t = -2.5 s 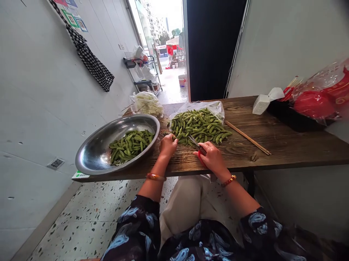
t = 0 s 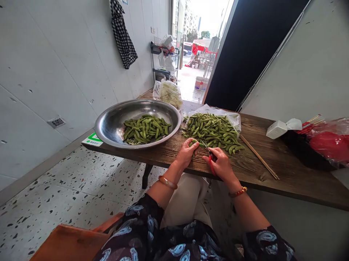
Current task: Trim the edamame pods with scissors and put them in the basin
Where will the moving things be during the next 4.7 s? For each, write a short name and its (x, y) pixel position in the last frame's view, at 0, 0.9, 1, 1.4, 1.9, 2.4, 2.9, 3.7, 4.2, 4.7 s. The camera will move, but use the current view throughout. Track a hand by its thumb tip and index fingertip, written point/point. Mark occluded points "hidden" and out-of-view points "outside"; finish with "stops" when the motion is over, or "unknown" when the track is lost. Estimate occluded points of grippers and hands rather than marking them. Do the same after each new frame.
red-handled scissors: (210, 155) (213, 159) (215, 159) (244, 155) (239, 122) (229, 124) (225, 129) (218, 129) stops
left hand: (200, 143)/(197, 144) (201, 143)/(200, 146) (200, 143)/(199, 146) (197, 131)/(193, 135) (216, 125)/(215, 125) (213, 125)/(211, 126) (215, 125)/(213, 126) (211, 120)/(208, 123) (213, 121)/(211, 124) (214, 121)/(213, 124)
right hand: (204, 157)/(206, 149) (207, 162)/(209, 156) (210, 163)/(211, 156) (236, 154)/(235, 148) (232, 120)/(233, 115) (224, 123)/(224, 119) (219, 129)/(218, 125) (213, 132)/(213, 128) stops

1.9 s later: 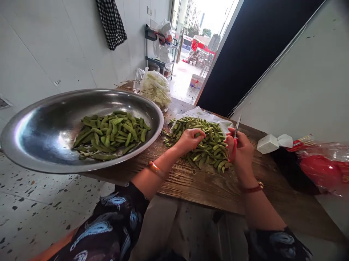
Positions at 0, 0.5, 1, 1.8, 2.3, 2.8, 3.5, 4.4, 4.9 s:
red-handled scissors: (235, 140) (223, 139) (217, 144) (208, 143) (210, 145) (208, 144) (206, 147) (208, 149) (218, 144)
green edamame pod: hidden (204, 134) (208, 137) (198, 132) (201, 134) (198, 133) (198, 142) (198, 141) hidden
left hand: (206, 139)/(206, 139) (203, 138)/(201, 138) (205, 139)/(203, 139) (201, 132)/(198, 134) (204, 134)/(201, 137) (205, 134)/(203, 137) (205, 143)/(205, 145) (202, 142)/(200, 145) (201, 147)/(198, 146)
right hand: (228, 137)/(228, 129) (217, 138)/(217, 131) (210, 144)/(210, 138) (202, 146)/(203, 140) (203, 147)/(205, 140) (202, 148)/(204, 140) (201, 150)/(202, 141) (203, 151)/(203, 149) (213, 140)/(211, 137)

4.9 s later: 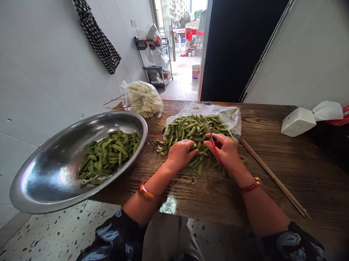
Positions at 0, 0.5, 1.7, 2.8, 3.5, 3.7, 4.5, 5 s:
red-handled scissors: (214, 144) (208, 149) (203, 152) (202, 152) (202, 153) (202, 153) (211, 145) (208, 147)
green edamame pod: hidden (183, 139) (188, 145) (186, 142) (185, 143) (186, 143) (174, 142) hidden
left hand: (197, 151)/(195, 150) (188, 140)/(189, 143) (199, 146)/(197, 149) (195, 142)/(193, 146) (196, 143)/(192, 145) (198, 143)/(194, 147) (179, 134)/(178, 137) (187, 146)/(186, 146)
right hand: (205, 142)/(206, 137) (199, 151)/(200, 140) (195, 157)/(195, 148) (194, 156)/(195, 148) (194, 157)/(195, 148) (193, 157)/(196, 149) (200, 147)/(201, 142) (200, 148)/(201, 142)

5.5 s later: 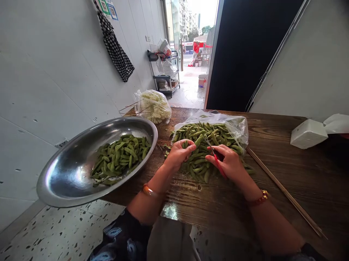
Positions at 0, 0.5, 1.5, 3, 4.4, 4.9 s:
red-handled scissors: (215, 154) (211, 158) (210, 161) (210, 157) (220, 156) (229, 152)
green edamame pod: (198, 141) (196, 149) (195, 151) (192, 146) (118, 132) hidden
left hand: (198, 146)/(193, 147) (204, 151)/(203, 151) (206, 154)/(202, 159) (198, 145)/(195, 148) (128, 134)/(127, 128) (197, 160)/(197, 159)
right hand: (206, 157)/(207, 150) (203, 161)/(204, 152) (202, 163)/(203, 161) (202, 161)/(204, 154) (211, 155)/(211, 147) (220, 148)/(220, 138)

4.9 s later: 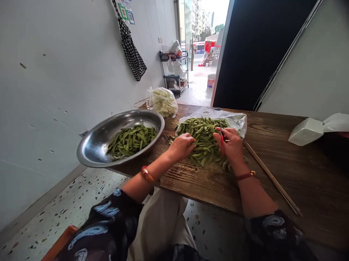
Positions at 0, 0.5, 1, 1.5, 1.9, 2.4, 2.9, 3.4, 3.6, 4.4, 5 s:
red-handled scissors: (222, 139) (219, 137) (212, 140) (206, 141) (205, 143) (205, 144) (204, 144) (208, 141) stops
left hand: (195, 145)/(195, 145) (203, 142)/(204, 143) (196, 134)/(199, 132) (196, 134)/(198, 135) (200, 139)/(202, 141) (200, 139)/(200, 143) (201, 139)/(201, 143) (195, 132)/(193, 134) (192, 130)/(190, 132) (197, 135)/(195, 137) (198, 135)/(196, 139)
right hand: (214, 135)/(216, 128) (210, 135)/(212, 128) (204, 141)/(205, 134) (201, 146)/(203, 138) (199, 148)/(200, 140) (199, 148)/(201, 143) (198, 148)/(201, 144) (200, 145)/(203, 140) stops

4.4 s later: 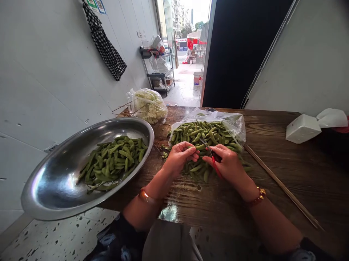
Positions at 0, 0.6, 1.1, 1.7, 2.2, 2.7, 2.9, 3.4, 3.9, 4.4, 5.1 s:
green edamame pod: (198, 148) (200, 149) (198, 147) (181, 145) hidden hidden hidden hidden hidden hidden hidden
green edamame pod: hidden hidden hidden hidden hidden (189, 146) (192, 149) (194, 153) (194, 151) (185, 141) (195, 148)
left hand: (198, 149)/(195, 150) (199, 149)/(197, 153) (196, 146)/(193, 150) (186, 146)/(186, 149) (184, 155)/(185, 154) (198, 150)/(194, 151) (202, 152)/(201, 155) (205, 157)/(203, 158) (202, 155)/(200, 160) (193, 145)/(190, 144) (197, 149)/(194, 148)
right hand: (204, 158)/(206, 151) (203, 159)/(205, 149) (203, 159)/(205, 153) (207, 157)/(209, 148) (207, 157)/(209, 148) (202, 162)/(203, 151) (200, 164)/(203, 153) (201, 164)/(202, 154) (202, 164)/(203, 158) (203, 160)/(204, 151) (200, 160)/(203, 153)

